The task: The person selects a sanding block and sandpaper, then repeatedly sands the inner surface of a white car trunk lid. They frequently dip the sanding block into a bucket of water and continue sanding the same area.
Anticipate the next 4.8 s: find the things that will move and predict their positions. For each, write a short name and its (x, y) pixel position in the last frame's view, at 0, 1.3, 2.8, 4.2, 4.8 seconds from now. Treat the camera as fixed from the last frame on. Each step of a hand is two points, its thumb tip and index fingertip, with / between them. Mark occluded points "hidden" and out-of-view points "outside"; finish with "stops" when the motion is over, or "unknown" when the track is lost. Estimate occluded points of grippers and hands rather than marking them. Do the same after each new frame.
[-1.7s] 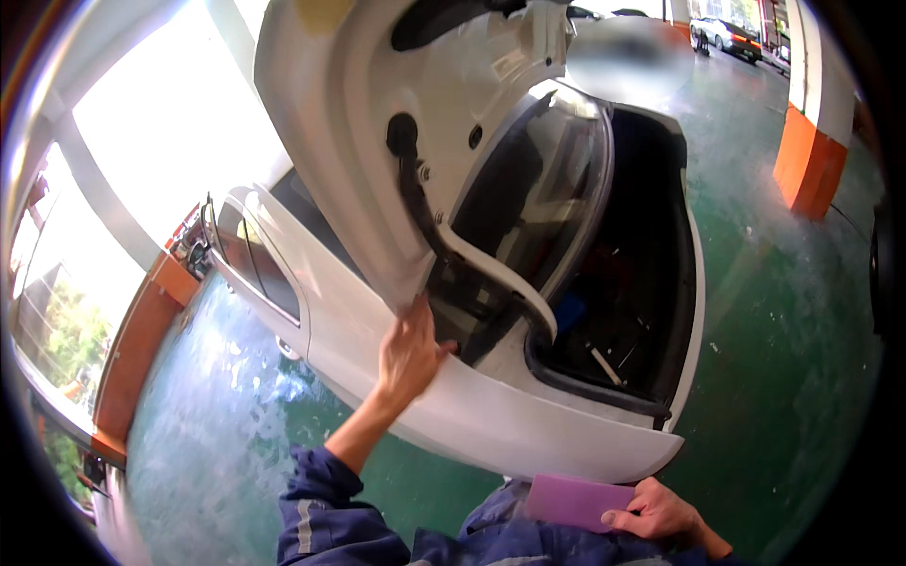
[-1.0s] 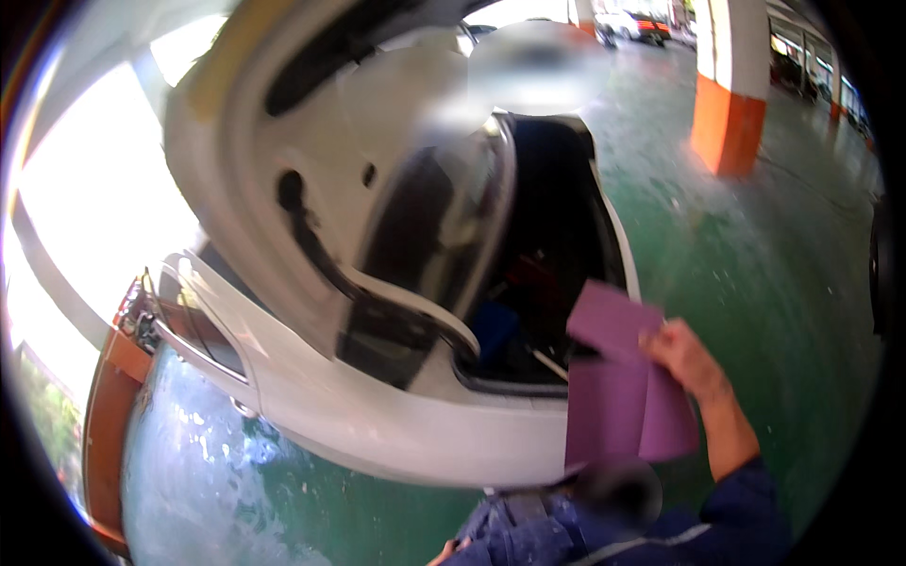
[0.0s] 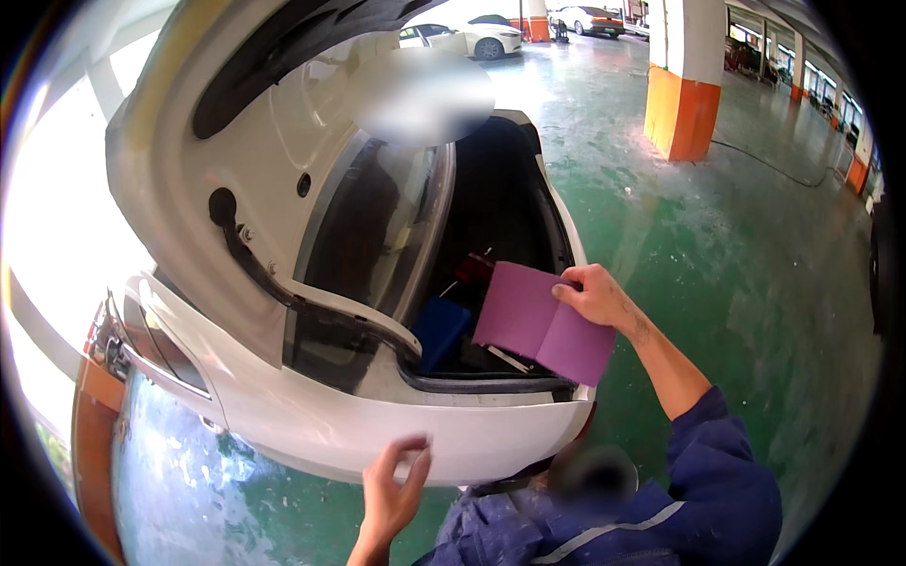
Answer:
purple sandpaper sheet: (545, 323) (491, 449) (607, 414) (468, 417) (473, 426)
left hand: (435, 464)/(419, 442) (495, 393)/(492, 401) (460, 273)/(454, 284) (460, 391)/(469, 391) (457, 406)/(480, 404)
right hand: (552, 293)/(557, 294) (500, 406)/(503, 402) (640, 375)/(644, 375) (485, 415)/(443, 383) (485, 457)/(450, 418)

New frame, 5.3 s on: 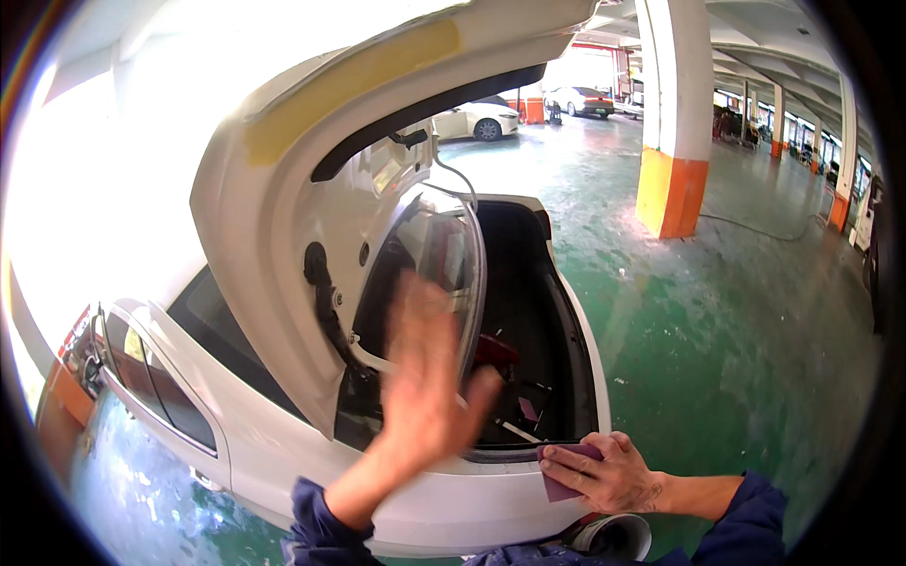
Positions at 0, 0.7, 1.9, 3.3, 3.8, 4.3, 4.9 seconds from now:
purple sandpaper sheet: (569, 471) (629, 490) (599, 543) (449, 130) (392, 118) (447, 89) (459, 80)
left hand: (473, 372)/(446, 326) (680, 427)/(671, 350) (535, 457)/(517, 432) (466, 434)/(462, 396) (477, 410)/(448, 401) stops
right hand: (568, 490)/(541, 468) (613, 502)/(625, 461) (595, 545)/(602, 538) (497, 128)/(432, 108) (444, 99)/(383, 89) (471, 95)/(405, 85) (471, 90)/(407, 78)

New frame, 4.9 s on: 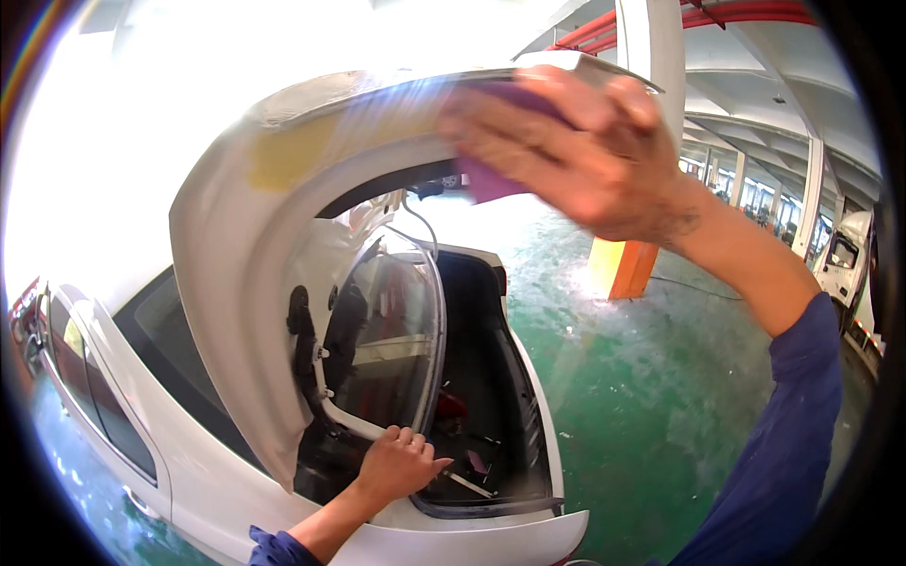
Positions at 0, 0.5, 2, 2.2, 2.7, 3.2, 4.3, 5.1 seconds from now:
purple sandpaper sheet: (507, 144) (503, 142) (371, 175) (353, 179) (406, 164) (341, 178) (379, 165) (397, 159)
right hand: (511, 157)/(458, 130) (514, 162)/(452, 135) (394, 196)/(341, 166) (386, 202)/(332, 180) (388, 200)/(339, 166) (358, 205)/(319, 167) (403, 185)/(358, 154) (396, 183)/(368, 152)

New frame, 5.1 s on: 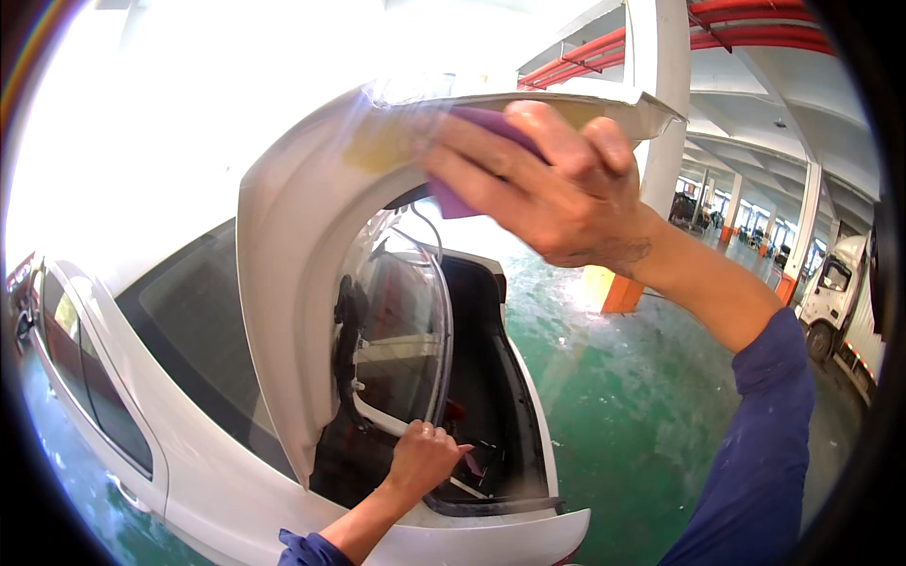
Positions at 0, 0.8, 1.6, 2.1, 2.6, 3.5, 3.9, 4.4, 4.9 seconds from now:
purple sandpaper sheet: (477, 160) (467, 164) (426, 171) (427, 170) (449, 171) (496, 161) (515, 157) (514, 166) (604, 175)
right hand: (473, 182)/(450, 150) (454, 192)/(429, 155) (415, 199)/(392, 156) (415, 195)/(390, 159) (442, 200)/(417, 162) (482, 189)/(451, 154) (496, 192)/(475, 154) (484, 202)/(464, 161) (548, 197)/(565, 138)

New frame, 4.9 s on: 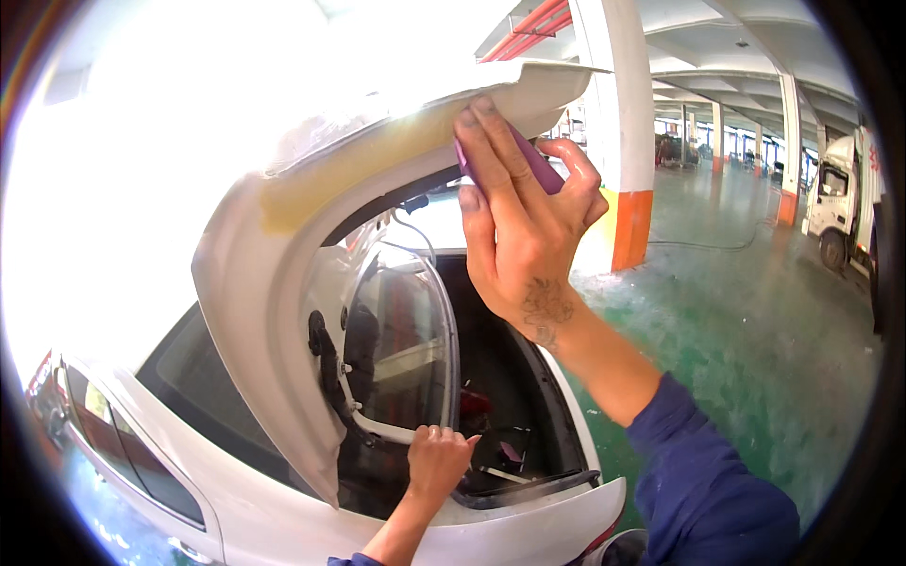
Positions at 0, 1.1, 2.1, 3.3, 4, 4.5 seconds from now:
purple sandpaper sheet: (512, 158) (425, 187) (428, 182) (425, 191) (443, 180) (536, 183)
right hand: (464, 197)/(459, 135) (388, 202)/(412, 137) (402, 191)/(424, 134) (391, 211)/(406, 150) (397, 197)/(409, 140) (481, 206)/(513, 157)

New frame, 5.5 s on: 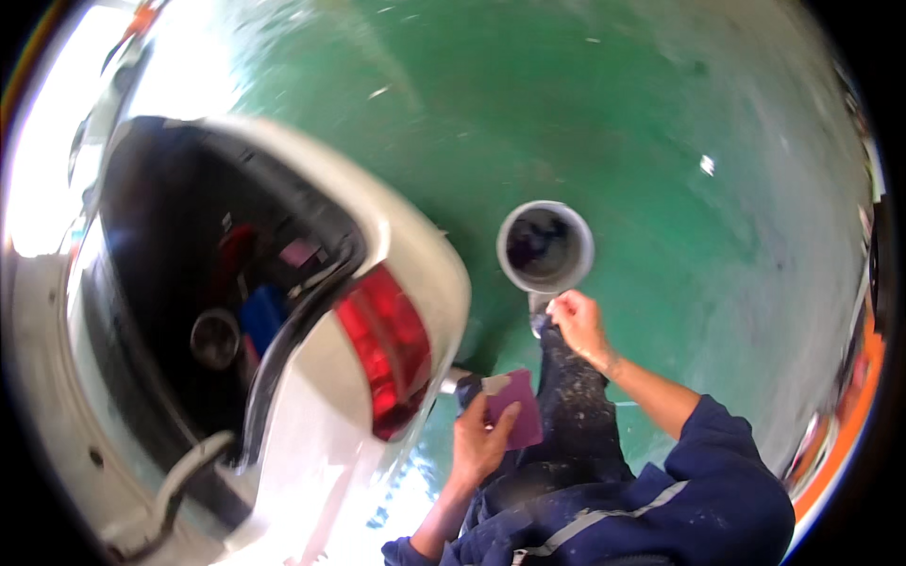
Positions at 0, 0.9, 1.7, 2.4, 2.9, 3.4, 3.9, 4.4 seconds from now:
small purple sanding block: (297, 252) (304, 253) (546, 277) (544, 232) (116, 468) hidden hidden hidden
purple sandpaper sheet: (512, 410) (204, 483) (242, 356) (246, 391) (262, 388) (266, 453) (265, 442) (240, 486)
left hand: (511, 408)/(502, 402) (204, 512)/(200, 504) (235, 348)/(211, 327) (292, 362)/(273, 342) (288, 406)/(253, 378) (300, 476)/(254, 448) (292, 467)/(255, 436) (285, 507)/(234, 489)
right hand: (544, 304)/(542, 313) (326, 272)/(307, 244) (546, 279)/(556, 274) (550, 244)/(551, 234) (157, 450)/(97, 457) unknown

